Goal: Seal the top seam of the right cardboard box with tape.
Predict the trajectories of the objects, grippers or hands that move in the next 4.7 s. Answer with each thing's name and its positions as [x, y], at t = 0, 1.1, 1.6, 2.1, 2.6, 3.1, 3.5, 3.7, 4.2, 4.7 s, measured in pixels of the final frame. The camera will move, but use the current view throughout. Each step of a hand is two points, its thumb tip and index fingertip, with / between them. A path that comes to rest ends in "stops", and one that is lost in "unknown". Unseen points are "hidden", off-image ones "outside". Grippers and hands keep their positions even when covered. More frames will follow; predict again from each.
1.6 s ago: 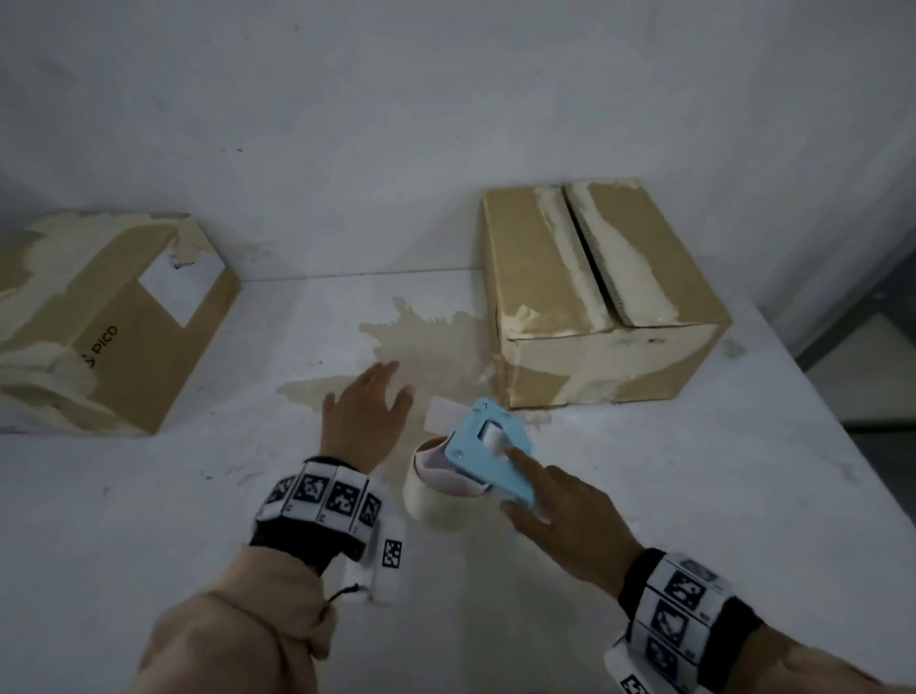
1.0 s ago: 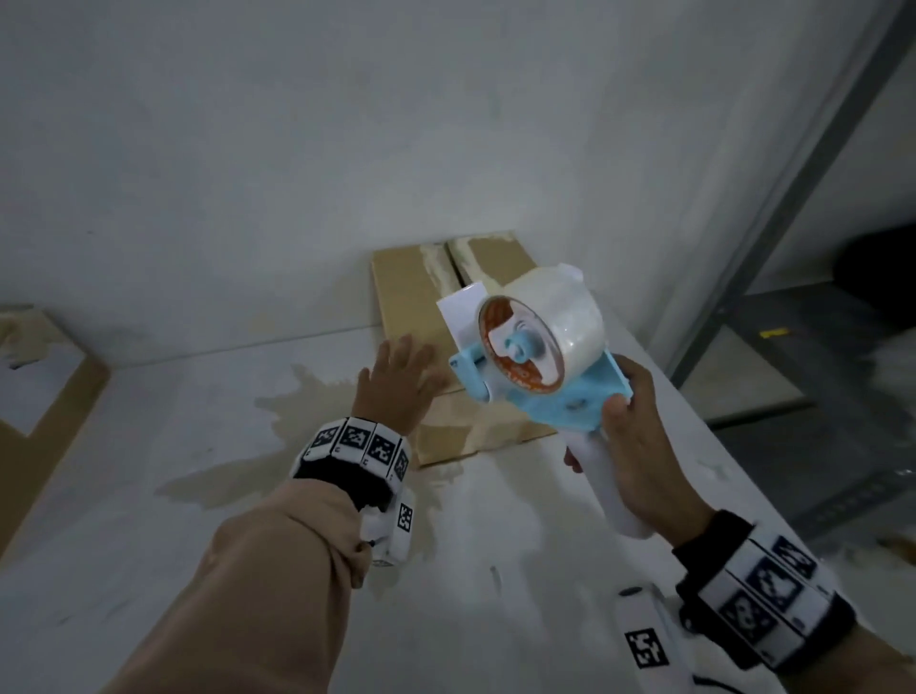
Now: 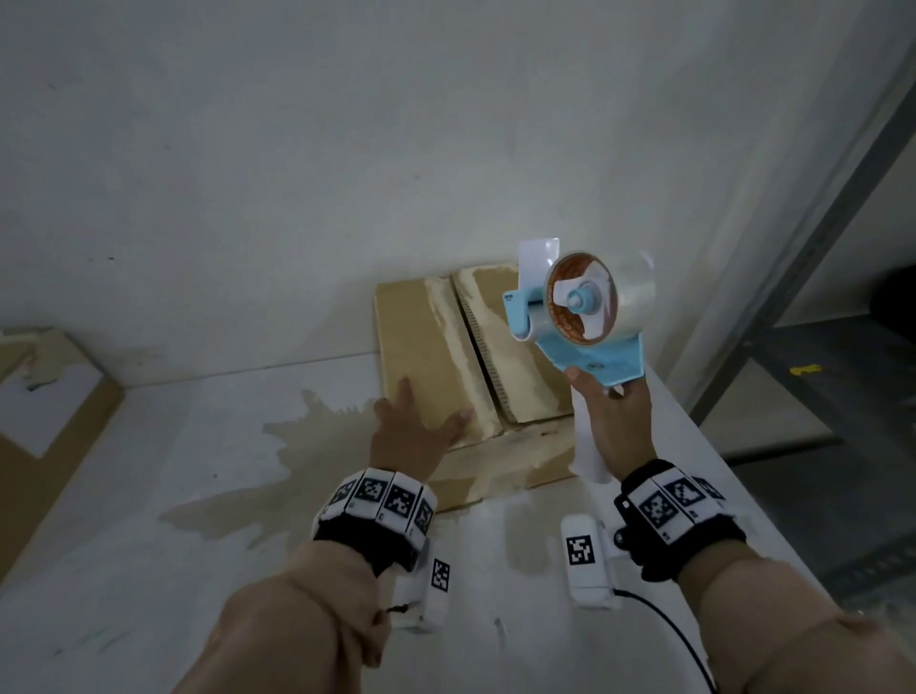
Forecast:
blue tape dispenser with tape roll: [587, 315] [477, 333] [398, 293] [311, 302] [312, 304] [327, 318] [306, 339] [295, 339] [287, 338] [305, 377]
cardboard box with open top seam: [475, 379] [383, 489] [368, 496] [342, 538] [355, 527] stops
left hand: [471, 412]/[410, 379] [317, 421]/[273, 383] [319, 418]/[270, 384] [263, 437]/[239, 408] [220, 333]/[254, 375] [275, 367]/[280, 370] [267, 384]/[262, 390] [257, 372]/[249, 377] [262, 378]/[254, 377] [263, 371]/[254, 379]
right hand: [567, 372]/[594, 343] [472, 404]/[487, 365] [394, 361]/[449, 331] [323, 366]/[371, 322] [298, 381]/[366, 321] [325, 386]/[379, 322] [303, 400]/[369, 329] [300, 397]/[366, 322] [298, 407]/[357, 324] [294, 470]/[375, 374]

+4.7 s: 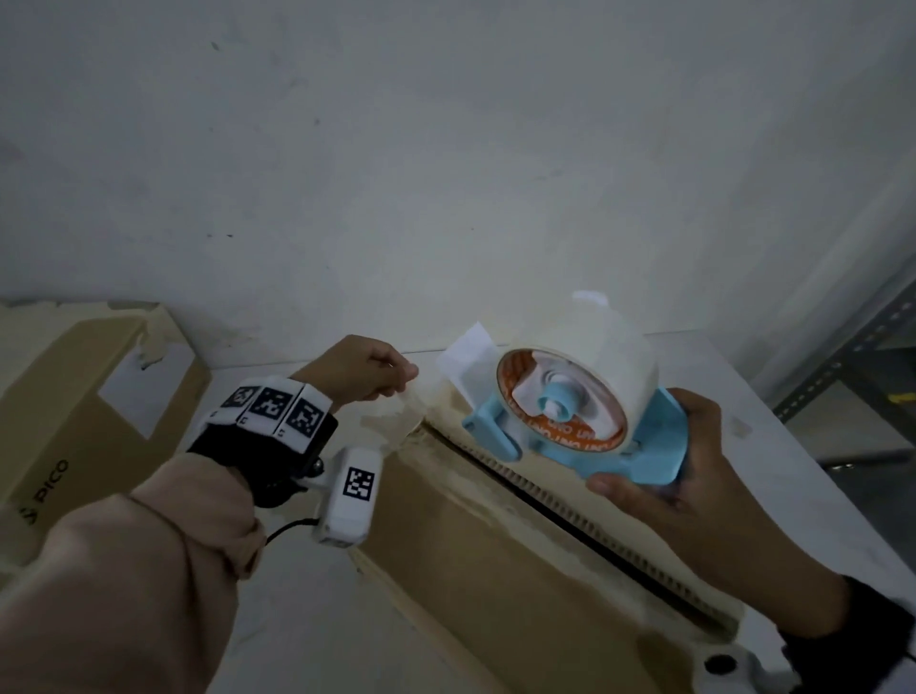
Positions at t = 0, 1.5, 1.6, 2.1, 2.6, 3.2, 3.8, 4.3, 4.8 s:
blue tape dispenser with tape roll: [570, 401] [499, 402] [501, 400] [513, 410] [519, 417] [501, 383] [516, 384] [515, 363] [516, 383]
cardboard box with open top seam: [544, 558] [544, 558] [544, 558] [544, 558] [563, 593] [552, 561] [567, 566] [543, 551] [563, 559]
left hand: [416, 372]/[412, 381] [423, 443]/[439, 436] [429, 439]/[424, 473] [443, 465]/[462, 440] [471, 488]/[427, 428] [435, 436]/[422, 399] [452, 464]/[427, 409] [518, 481]/[409, 410] [451, 448]/[415, 405]
right hand: [601, 509]/[638, 401] [528, 478]/[564, 396] [521, 484]/[559, 401] [539, 494]/[572, 418] [552, 493]/[583, 423] [527, 446]/[552, 369] [534, 452]/[571, 372] [537, 419]/[572, 349] [538, 453]/[572, 374]

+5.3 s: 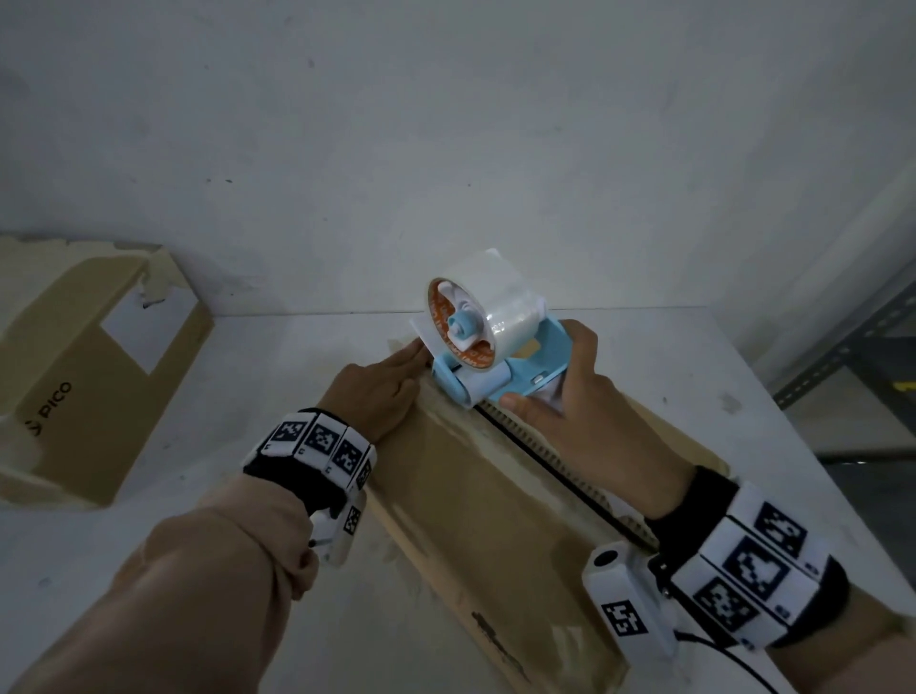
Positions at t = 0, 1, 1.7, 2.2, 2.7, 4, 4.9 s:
blue tape dispenser with tape roll: [490, 329] [579, 407] [554, 369] [529, 354] [661, 442] [697, 443] [621, 485]
cardboard box with open top seam: [522, 501] [522, 498] [509, 468] [491, 450] [479, 438] [484, 378] [481, 373]
left hand: [416, 374]/[436, 339] [461, 424]/[465, 371] [522, 478]/[498, 385] [466, 396]/[466, 360] [468, 399]/[468, 358] [534, 488]/[525, 383] [542, 469]/[516, 399]
right hand: [496, 394]/[537, 321] [593, 489]/[643, 401] [564, 436]/[608, 362] [538, 421]/[583, 349] [682, 527]/[731, 440] [711, 533]/[757, 446] [667, 517]/[671, 481]

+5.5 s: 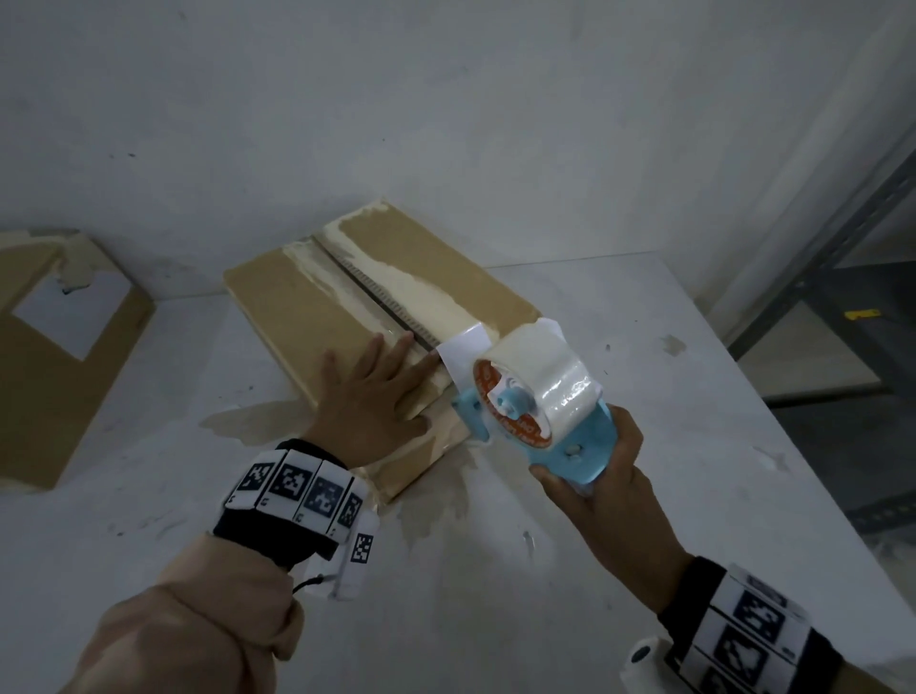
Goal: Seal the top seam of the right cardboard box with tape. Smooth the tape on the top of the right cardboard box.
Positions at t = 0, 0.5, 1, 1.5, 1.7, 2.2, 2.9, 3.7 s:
blue tape dispenser with tape roll: [538, 398] [509, 424] [569, 436] [615, 410] [599, 410] [567, 450] [568, 430] [568, 430]
cardboard box with open top seam: [384, 332] [384, 332] [384, 332] [384, 332] [384, 332] [384, 332] [398, 344] [406, 348]
left hand: [434, 413]/[436, 342] [430, 413]/[432, 351] [430, 414]/[433, 341] [470, 357]/[430, 345] [484, 356]/[426, 309] [455, 413]/[414, 320] [398, 458]/[380, 435] [362, 282]/[353, 247]
right hand: [530, 482]/[581, 418] [545, 471]/[567, 422] [583, 500]/[626, 436] [613, 469]/[654, 425] [615, 482]/[641, 429] [585, 520]/[609, 447] [396, 429]/[413, 398] [401, 426]/[425, 384]

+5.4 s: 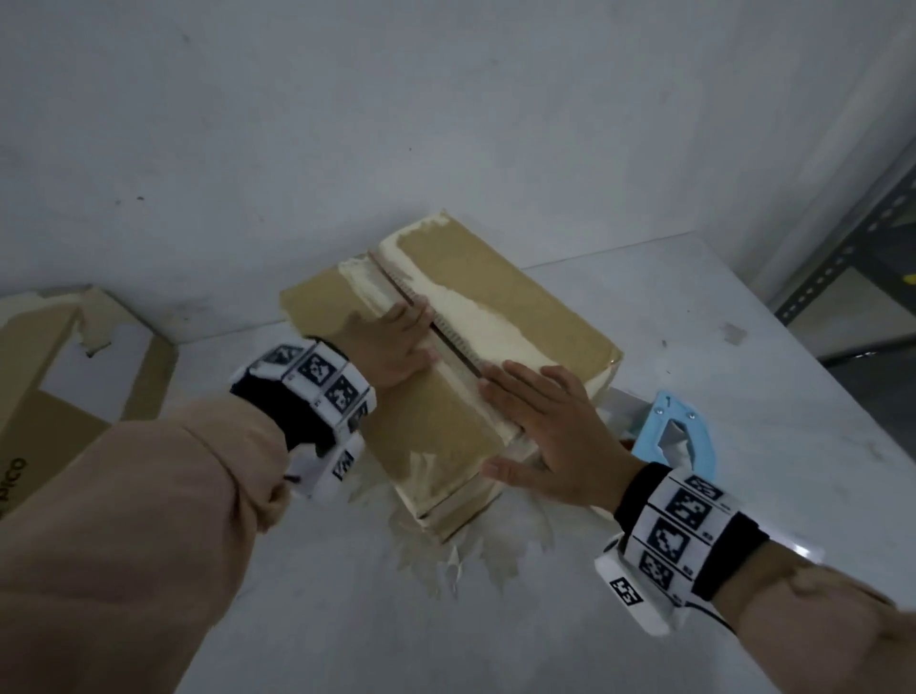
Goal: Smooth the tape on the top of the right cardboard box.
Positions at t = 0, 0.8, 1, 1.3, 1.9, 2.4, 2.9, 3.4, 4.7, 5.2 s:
blue tape dispenser with tape roll: [670, 441] [670, 441] [670, 441] [670, 441] [670, 441] [670, 441] [670, 441] [670, 441] [721, 427] [611, 228]
cardboard box with open top seam: [451, 358] [449, 349] [447, 351] [447, 360] [450, 363] [462, 372] [463, 371] [440, 403] stops
left hand: [443, 348]/[435, 308] [433, 455]/[456, 413] [422, 453]/[452, 416] [461, 439]/[451, 430] [460, 425]/[429, 419] [477, 454]/[436, 383] [439, 435]/[422, 415] [451, 447]/[422, 413] [457, 460]/[418, 404] [445, 481]/[424, 417]
right hand: [478, 454]/[481, 385] [520, 435]/[481, 400] [497, 466]/[480, 406] [505, 442]/[497, 405] [494, 453]/[498, 401] [513, 476]/[503, 411] [518, 471]/[502, 407] [507, 476]/[498, 402] [722, 481]/[757, 437] [678, 241]/[649, 251]

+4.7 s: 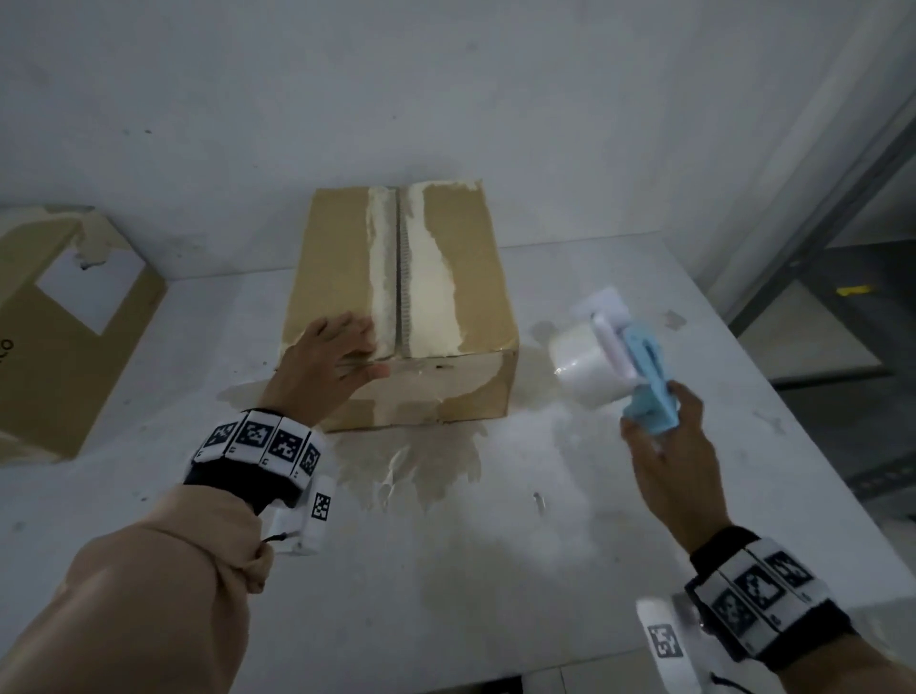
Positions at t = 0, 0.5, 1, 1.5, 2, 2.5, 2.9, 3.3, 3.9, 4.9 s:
blue tape dispenser with tape roll: [618, 363] [518, 164] [367, 155] [382, 180] [370, 203] [349, 217] [356, 233] [353, 260] [345, 279] [353, 277]
left hand: [393, 375]/[369, 332] [375, 383]/[371, 341] [255, 212]/[296, 238] [303, 251]/[319, 256] [318, 297]/[321, 294] [277, 296]/[282, 304] [250, 319]/[256, 338] [255, 327]/[257, 345] [263, 343]/[266, 362] [296, 395]/[290, 410]
right hand: [621, 417]/[656, 384] [569, 179]/[563, 200] [387, 193]/[426, 188] [400, 211]/[431, 199] [398, 233]/[422, 207] [404, 250]/[422, 201] [429, 317]/[431, 191] [413, 332]/[425, 208] [408, 343]/[415, 227] [414, 348]/[427, 248]

